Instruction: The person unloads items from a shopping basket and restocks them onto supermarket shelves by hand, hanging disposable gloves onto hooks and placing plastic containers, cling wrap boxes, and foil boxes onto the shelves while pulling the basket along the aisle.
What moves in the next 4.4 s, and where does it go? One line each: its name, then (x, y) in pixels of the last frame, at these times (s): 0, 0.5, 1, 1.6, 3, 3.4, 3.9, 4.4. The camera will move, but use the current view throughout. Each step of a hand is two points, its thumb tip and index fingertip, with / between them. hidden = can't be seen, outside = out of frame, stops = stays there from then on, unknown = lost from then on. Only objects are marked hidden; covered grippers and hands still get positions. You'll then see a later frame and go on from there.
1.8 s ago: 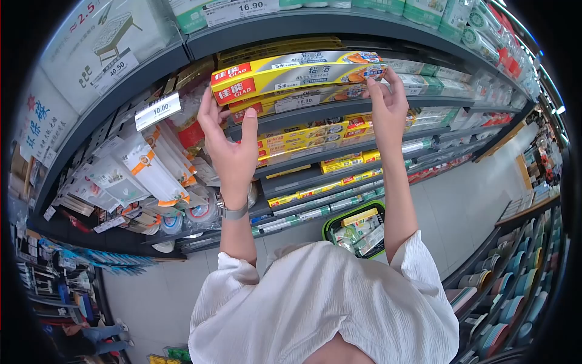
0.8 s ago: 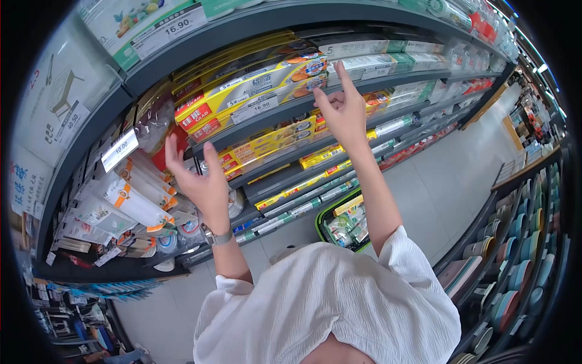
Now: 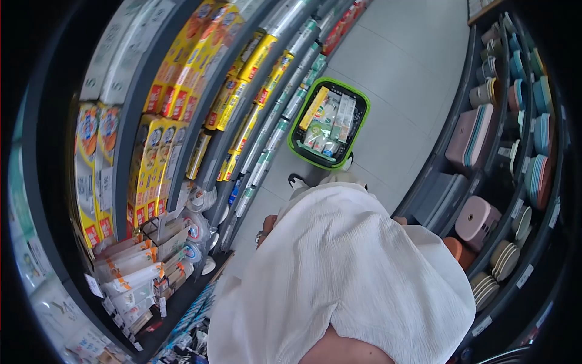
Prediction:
yellow Glad cling wrap box: (314, 108) (314, 108) (314, 108) (317, 102) (346, 160) (348, 139) (358, 118) (387, 82)
left hand: (279, 218)/(278, 217) (293, 183)/(292, 185) (313, 147)/(310, 147) (314, 113)/(316, 103) (333, 127)/(325, 131) (322, 112)/(323, 118) (327, 91)/(324, 96) (357, 82)/(335, 56)
right hand: (390, 217)/(391, 219) (373, 163)/(370, 166) (335, 155)/(334, 158) (308, 137)/(305, 140) (367, 162)/(368, 168) (382, 151)/(384, 156) (396, 135)/(398, 134) (440, 108)/(449, 96)

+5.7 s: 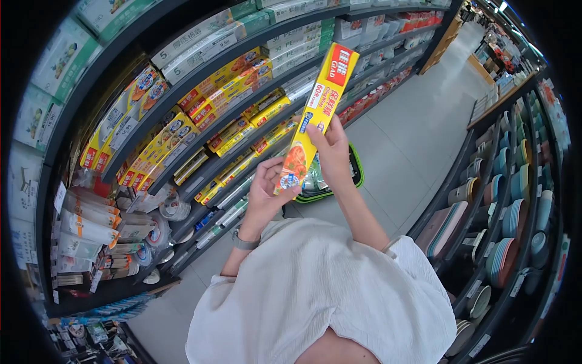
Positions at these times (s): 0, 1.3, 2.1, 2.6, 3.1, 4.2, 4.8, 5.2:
yellow Glad cling wrap box: (317, 116) (276, 159) (285, 130) (265, 111) (250, 101) (228, 78) stops
left hand: (299, 187)/(285, 161) (221, 147)/(217, 141) (222, 147)/(220, 135) (215, 136)/(206, 131) (206, 122)/(195, 118) (205, 113)/(184, 109) (218, 105)/(189, 104) (225, 102)/(200, 97)
right hand: (311, 125)/(315, 111) (327, 170)/(322, 160) (342, 122)/(341, 112) (320, 92)/(320, 87) (297, 76)/(301, 71) (274, 58)/(277, 51) (263, 70)/(267, 52) (261, 70)/(268, 51)

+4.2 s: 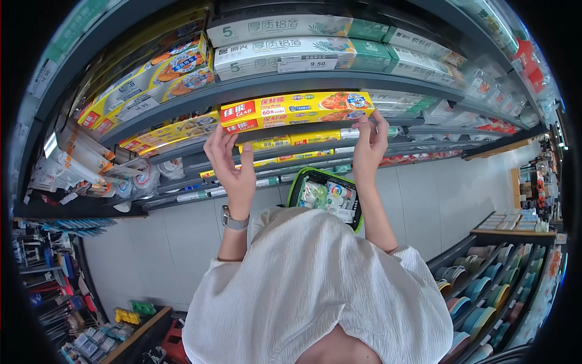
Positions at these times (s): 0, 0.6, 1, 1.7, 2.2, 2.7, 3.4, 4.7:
left hand: (246, 143)/(223, 124) (267, 137)/(232, 118) (276, 138)/(249, 116) (356, 146)/(362, 133) (389, 120)/(388, 102) (393, 131)/(392, 117) (259, 256)/(255, 254) (315, 209)/(312, 208)
right hand: (362, 119)/(370, 109) (340, 120)/(359, 99) (339, 119)/(360, 99) (406, 116)/(416, 111) (435, 101)/(440, 97) (434, 112)/(442, 105) (359, 268)/(355, 270) (316, 224)/(312, 225)

